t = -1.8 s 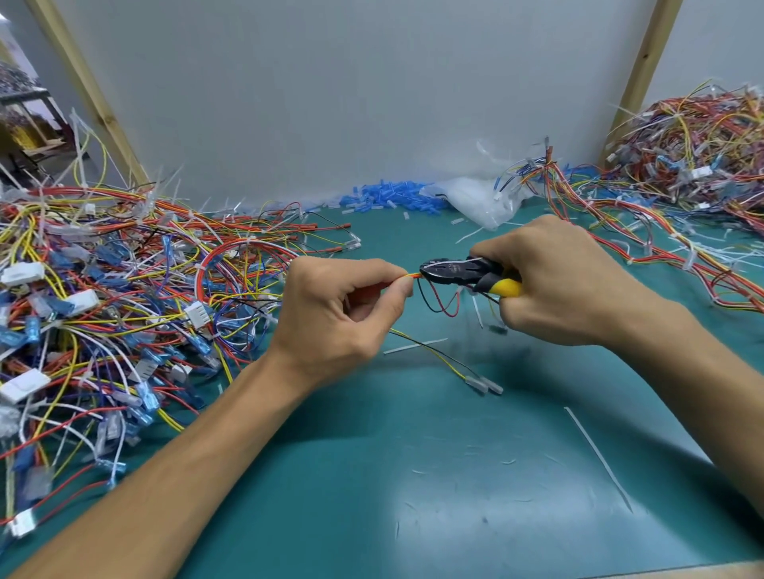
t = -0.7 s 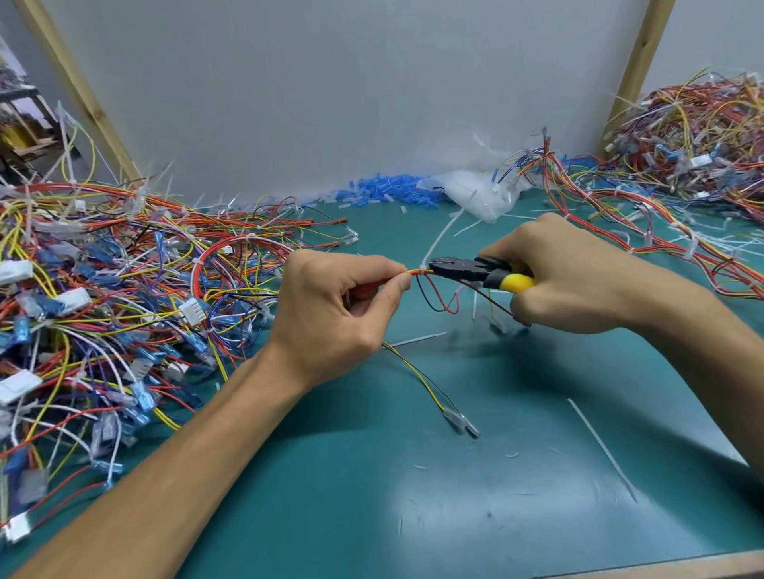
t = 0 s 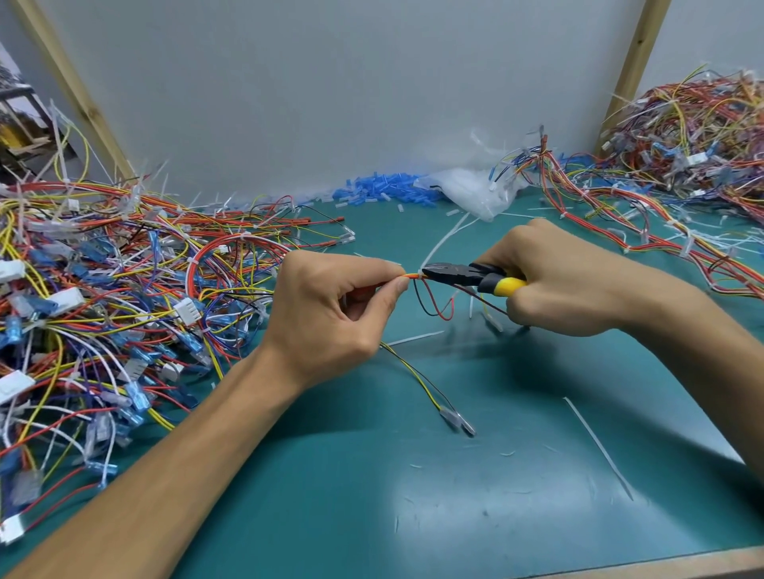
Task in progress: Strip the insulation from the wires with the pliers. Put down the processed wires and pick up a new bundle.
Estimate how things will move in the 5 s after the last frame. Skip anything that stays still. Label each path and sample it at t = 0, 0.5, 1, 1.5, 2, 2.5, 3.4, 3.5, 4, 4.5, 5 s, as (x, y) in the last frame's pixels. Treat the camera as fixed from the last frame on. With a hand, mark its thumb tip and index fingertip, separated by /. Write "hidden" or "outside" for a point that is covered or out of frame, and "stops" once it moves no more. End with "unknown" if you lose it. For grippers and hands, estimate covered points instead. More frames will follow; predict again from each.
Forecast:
yellow-handled cutting pliers: (483, 279) (482, 279) (472, 290) (470, 291) (467, 287) (471, 280) (468, 288) (468, 289) (496, 225) (515, 198) (521, 197)
multicolored wire harness: (406, 277) (407, 275) (407, 281) (406, 279) (403, 272) (400, 265) (400, 267) (401, 267) (393, 251) (389, 243) (394, 210)
left hand: (397, 272)/(394, 295) (396, 272)/(396, 293) (404, 278)/(399, 294) (401, 274)/(399, 288) (397, 268)/(400, 278) (393, 263)/(393, 273) (389, 261)/(392, 270) (388, 259)/(391, 268) (384, 250)/(385, 262) (378, 247)/(388, 260) (364, 267)/(388, 198)
right hand: (527, 299)/(518, 284) (523, 296)/(527, 286) (503, 303)/(486, 312) (495, 305)/(501, 304) (497, 307)/(505, 302) (494, 297)/(509, 291) (505, 311)/(504, 302) (506, 311)/(506, 300) (507, 265)/(522, 253) (473, 231)/(464, 224) (481, 211)/(496, 237)

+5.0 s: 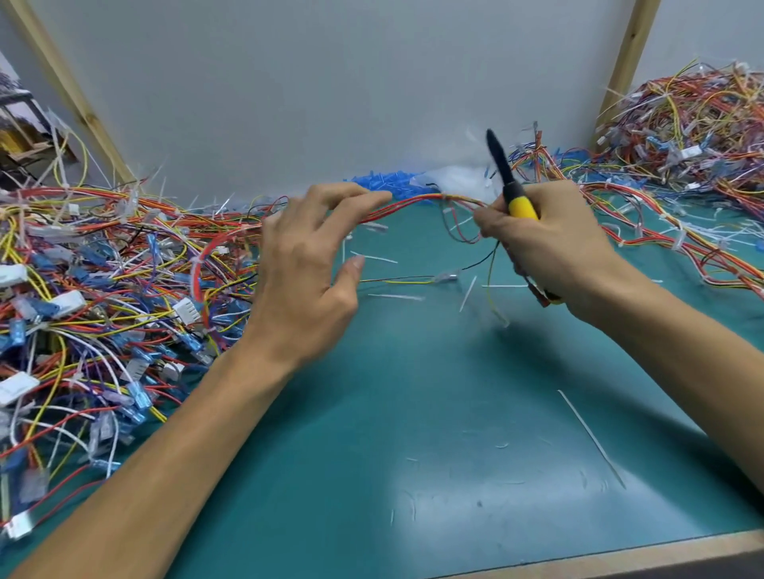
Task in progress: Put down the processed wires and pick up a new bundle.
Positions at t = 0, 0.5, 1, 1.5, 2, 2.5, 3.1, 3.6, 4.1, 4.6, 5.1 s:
yellow-handled cutting pliers: (513, 193) (595, 154) (629, 133) (522, 189) (483, 222) (490, 212) (482, 229) (481, 226) (471, 253) (461, 272) (463, 264)
multicolored wire harness: (388, 209) (385, 201) (393, 204) (365, 211) (351, 200) (357, 232) (369, 231) (374, 233) (383, 237) (389, 240) (380, 235)
left hand: (359, 265)/(382, 197) (307, 248)/(315, 215) (331, 285)/(353, 238) (329, 265)/(328, 210) (336, 254)/(339, 195) (318, 265)/(327, 237) (403, 250)/(404, 273) (420, 273)/(421, 262) (382, 246)/(386, 252) (391, 255)/(388, 260) (385, 246)/(395, 258)
right hand: (475, 208)/(490, 234) (537, 167)/(544, 193) (554, 163)/(572, 171) (491, 224)/(485, 217) (456, 241)/(461, 239) (456, 235)/(466, 247) (438, 248)/(443, 247) (439, 258)/(438, 249) (480, 275)/(481, 267) (458, 295)/(482, 281) (454, 319)/(466, 313)

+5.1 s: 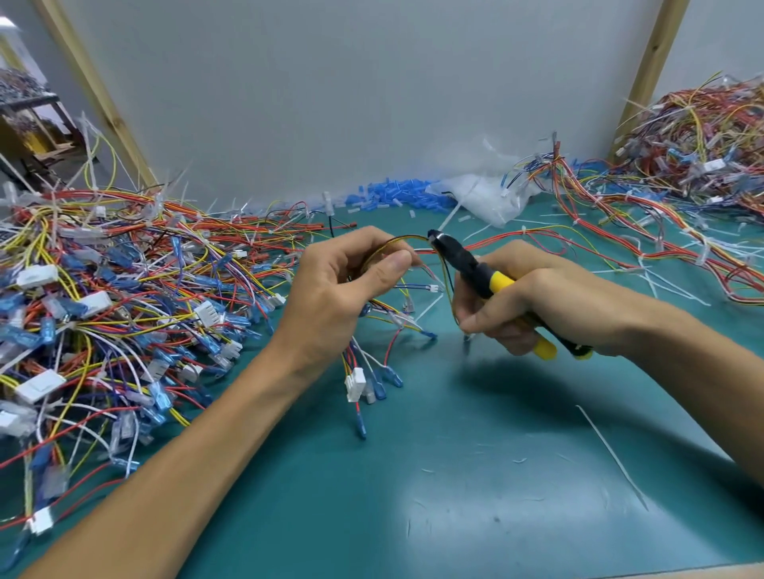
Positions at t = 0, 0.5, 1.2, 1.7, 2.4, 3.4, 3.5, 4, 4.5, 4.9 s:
yellow-handled cutting pliers: (482, 276) (478, 291) (474, 284) (470, 290) (469, 293) (473, 281) (473, 282) (471, 283) (475, 286) (467, 287)
multicolored wire harness: (400, 245) (405, 255) (406, 264) (404, 267) (403, 270) (402, 262) (403, 264) (403, 269) (407, 270) (402, 266)
left hand: (404, 255)/(413, 267) (421, 268)/(415, 267) (420, 277)/(419, 272) (417, 285)/(416, 278) (417, 288)/(413, 281) (415, 272)/(414, 265) (417, 274)/(415, 267) (419, 279)/(417, 267) (424, 281)/(422, 278) (393, 259)/(414, 287)
right hand: (472, 330)/(484, 325) (466, 338)/(482, 339) (470, 306)/(493, 297) (468, 314)/(490, 303) (464, 317)/(488, 305) (464, 298)/(486, 300) (464, 296)/(490, 299) (467, 300)/(490, 293) (477, 308)/(493, 297) (468, 300)/(487, 294)

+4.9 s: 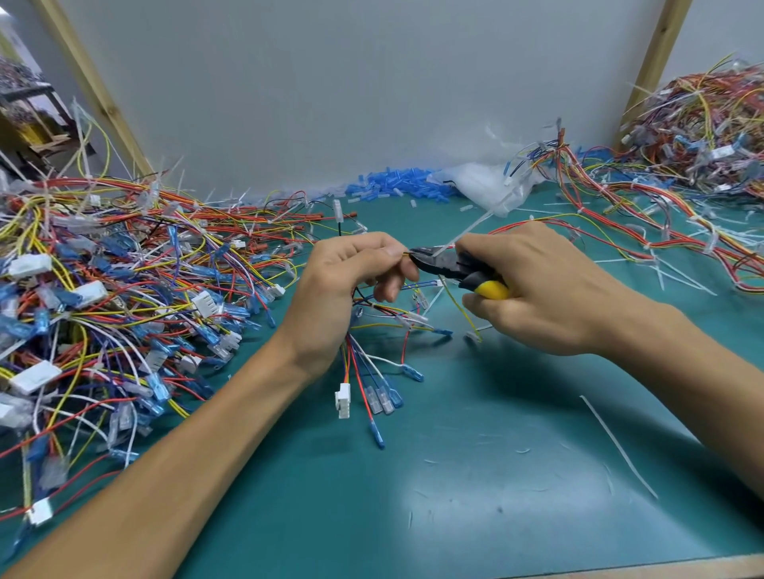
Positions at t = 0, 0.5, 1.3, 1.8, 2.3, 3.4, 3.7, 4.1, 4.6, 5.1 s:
left hand: (394, 247)/(415, 276) (402, 252)/(412, 282) (404, 251)/(424, 287) (408, 251)/(423, 292) (407, 251)/(422, 292) (403, 247)/(426, 274) stops
right hand: (471, 290)/(491, 283) (475, 294)/(488, 289) (502, 301)/(499, 291) (504, 298)/(501, 290) (510, 301)/(507, 285) (514, 299)/(512, 279) (512, 295)/(511, 281) (510, 300)/(510, 282) (507, 294)/(497, 280) (512, 297)/(515, 277)

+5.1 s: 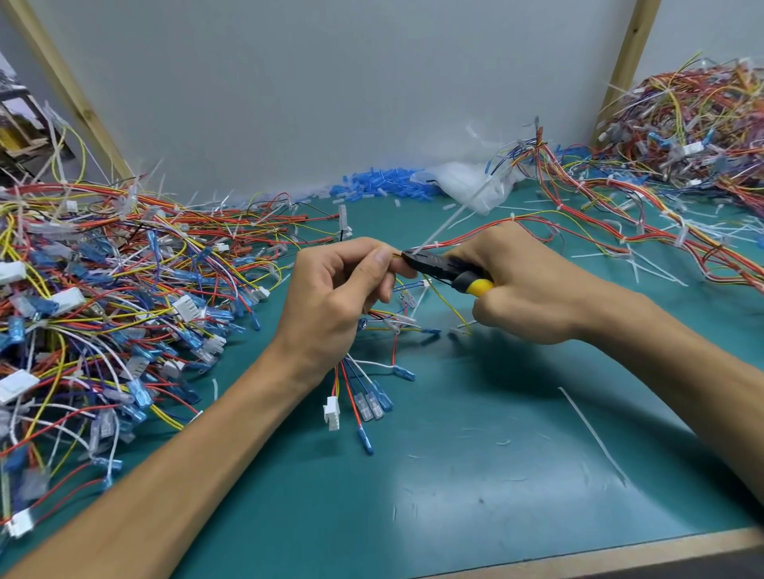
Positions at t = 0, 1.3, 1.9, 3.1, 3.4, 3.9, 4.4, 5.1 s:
yellow-handled cutting pliers: (462, 278) (461, 277) (460, 282) (468, 246) (498, 208) (545, 195) (463, 257) (464, 262)
multicolored wire harness: (396, 253) (395, 256) (396, 259) (390, 256) (374, 264) (404, 246) (346, 252) (326, 241)
left hand: (380, 246)/(405, 270) (387, 255)/(408, 279) (390, 259)/(417, 278) (376, 245)/(402, 256) (315, 244)/(324, 203) (386, 267)/(394, 250) (333, 215)/(342, 207) (305, 209)/(307, 198)
right hand: (491, 293)/(493, 274) (490, 292)/(490, 281) (486, 295)/(480, 282) (449, 285)/(440, 268) (461, 234)/(472, 238) (499, 206)/(518, 201) (432, 284)/(454, 287) (439, 303)/(426, 285)

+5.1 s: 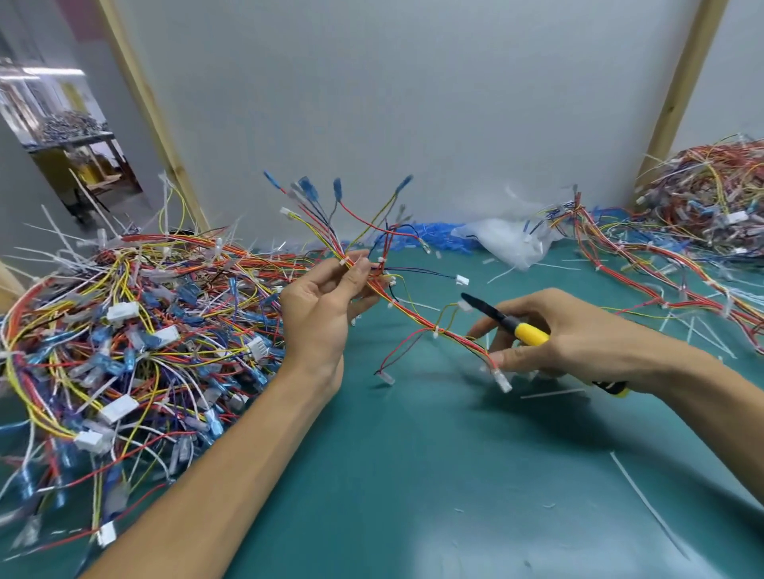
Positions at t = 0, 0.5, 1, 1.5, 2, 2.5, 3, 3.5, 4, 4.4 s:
yellow-handled cutting pliers: (510, 324) (533, 314) (531, 282) (602, 251) outside (631, 297) (526, 301) (516, 311) stops
multicolored wire harness: (394, 303) (389, 294) (396, 336) (428, 283) (696, 196) (673, 249) stops
left hand: (365, 265)/(367, 256) (329, 250)/(333, 252) (348, 269)/(352, 272) (356, 210)/(364, 218) (593, 172)/(593, 186) (372, 219)/(377, 202) (225, 272)/(229, 261) (204, 261)/(235, 245) (182, 207)/(207, 174) (229, 247)/(227, 261)
right hand: (486, 361)/(472, 340) (550, 334)/(556, 328) (503, 288)/(516, 265) (560, 278)/(588, 257) outside (614, 317)/(665, 326) (504, 305)/(522, 316) (498, 318)/(520, 329) (499, 324)/(515, 330) (499, 325)/(520, 332)

